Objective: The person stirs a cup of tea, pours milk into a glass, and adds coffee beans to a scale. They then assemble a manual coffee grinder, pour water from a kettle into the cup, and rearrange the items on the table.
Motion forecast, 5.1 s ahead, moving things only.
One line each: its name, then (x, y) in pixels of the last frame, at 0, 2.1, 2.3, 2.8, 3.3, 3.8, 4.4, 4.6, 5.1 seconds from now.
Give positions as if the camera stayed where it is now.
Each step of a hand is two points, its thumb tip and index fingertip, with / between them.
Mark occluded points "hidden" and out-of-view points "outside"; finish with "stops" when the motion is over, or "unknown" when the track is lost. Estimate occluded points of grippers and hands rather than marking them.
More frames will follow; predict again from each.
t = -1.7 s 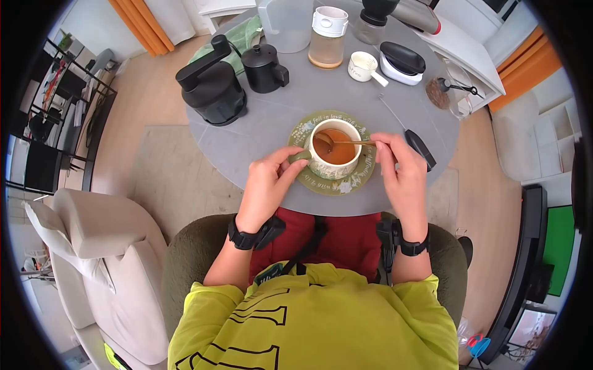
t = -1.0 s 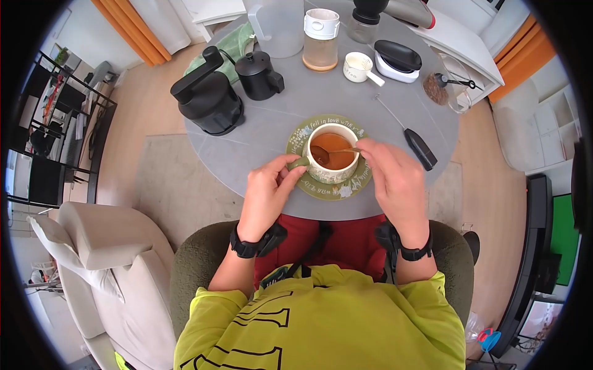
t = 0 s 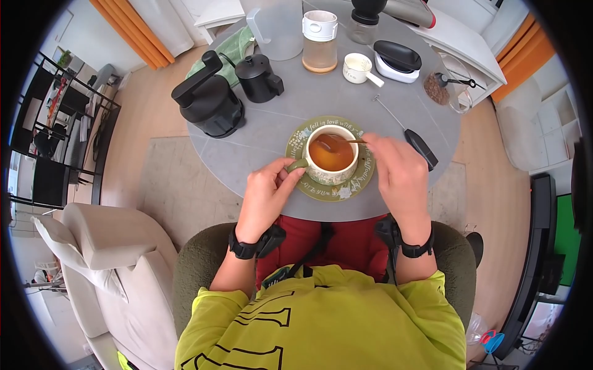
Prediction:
gold spoon: (351, 141) (350, 160) (340, 153) (361, 145) (358, 147) (353, 164) (359, 144) (362, 148) (349, 152)
right hand: (379, 154)/(371, 138) (385, 164)/(376, 150) (370, 162)/(364, 147) (389, 149)/(389, 142) (378, 143)/(375, 139) (379, 164)/(380, 156) (381, 148)/(382, 139) (388, 156)/(387, 147) (368, 159)/(369, 149)

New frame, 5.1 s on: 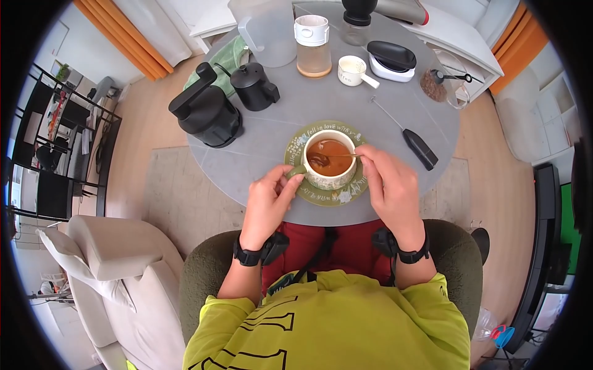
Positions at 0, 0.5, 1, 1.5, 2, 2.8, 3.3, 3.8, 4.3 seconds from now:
gold spoon: (345, 155) (350, 168) (356, 148) (343, 161) (352, 169) (370, 148) (369, 156) (366, 157) (375, 131)
right hand: (365, 162)/(364, 152) (380, 169)/(377, 163) (380, 161)/(376, 152) (366, 168)/(361, 159) (381, 174)/(378, 166) (416, 165)/(405, 155) (410, 166)/(399, 160) (407, 167)/(396, 159) (419, 144)/(405, 137)

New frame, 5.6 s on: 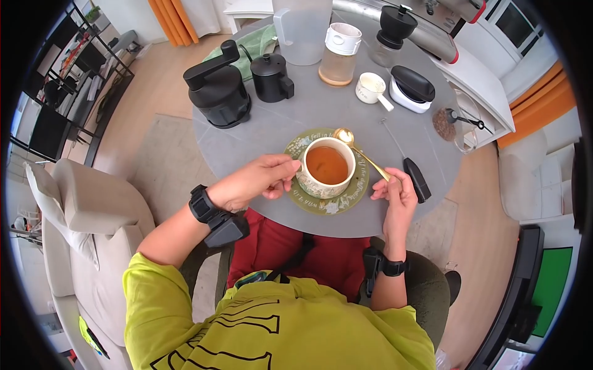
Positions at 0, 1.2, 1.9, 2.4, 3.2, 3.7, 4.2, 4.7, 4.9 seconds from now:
floral teacup with green handle: (326, 167) (344, 149) (352, 161) (346, 158) (343, 160) (346, 163) (337, 160) (335, 155) (334, 155)
left hand: (299, 162)/(294, 181) (269, 127)/(267, 154) (271, 135)/(270, 165) (266, 138)/(271, 175) (261, 140)/(270, 175) (267, 139)/(268, 167) (256, 134)/(263, 162) (254, 131)/(265, 168) (255, 130)/(265, 168)

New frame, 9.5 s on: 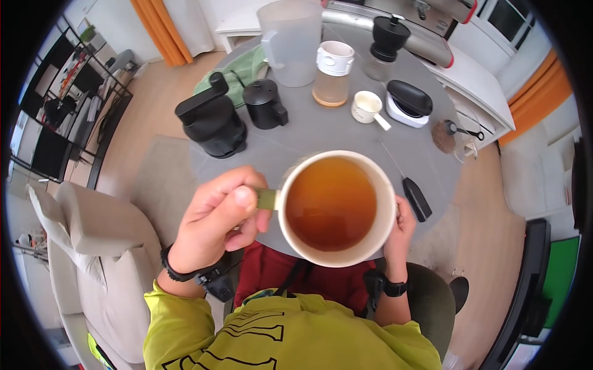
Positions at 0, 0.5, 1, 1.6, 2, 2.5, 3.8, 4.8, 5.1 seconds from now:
floral teacup with green handle: (335, 207) (335, 205) (335, 207) (328, 194) (314, 179) (316, 187) (325, 197) stops
gold spoon: hidden hidden hidden hidden (366, 191) (374, 182) hidden (360, 199) (378, 179)
left hand: (243, 185)/(257, 210) (242, 184)/(256, 213) (240, 189)/(259, 217) (238, 169)/(253, 197) (249, 161)/(255, 186) (271, 173)/(273, 194) (291, 186)/(288, 206) (289, 191)/(290, 205) (276, 186)/(282, 177)
right hand: (390, 202)/(384, 195) (389, 203)/(383, 195) (390, 200)/(385, 193) (390, 202)/(384, 195) (391, 201)/(384, 194) (403, 202)/(395, 193) unknown

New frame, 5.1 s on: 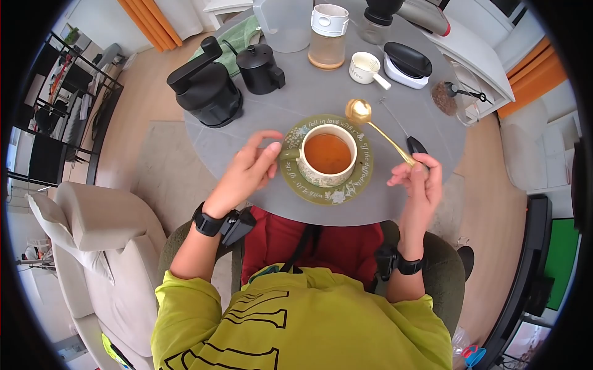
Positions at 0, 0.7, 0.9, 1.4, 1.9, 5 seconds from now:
floral teacup with green handle: (327, 156) (327, 156) (327, 156) (328, 131) (328, 105) (356, 94)
gold spoon: (383, 134) (362, 148) (361, 148) (361, 129) (359, 101) (390, 98)
green saucer with white lettering: (326, 160) (326, 160) (326, 160) (328, 138) (327, 112) (355, 102)
left hand: (277, 146)/(282, 138) (288, 178)/(279, 148) (288, 179)/(281, 149) (292, 155)/(285, 127) (293, 127)/(288, 103) outside
right hand: (421, 163)/(415, 155) (379, 176)/(378, 161) (378, 175)/(375, 160) (377, 145)/(370, 137) (373, 115)/(369, 113) unknown

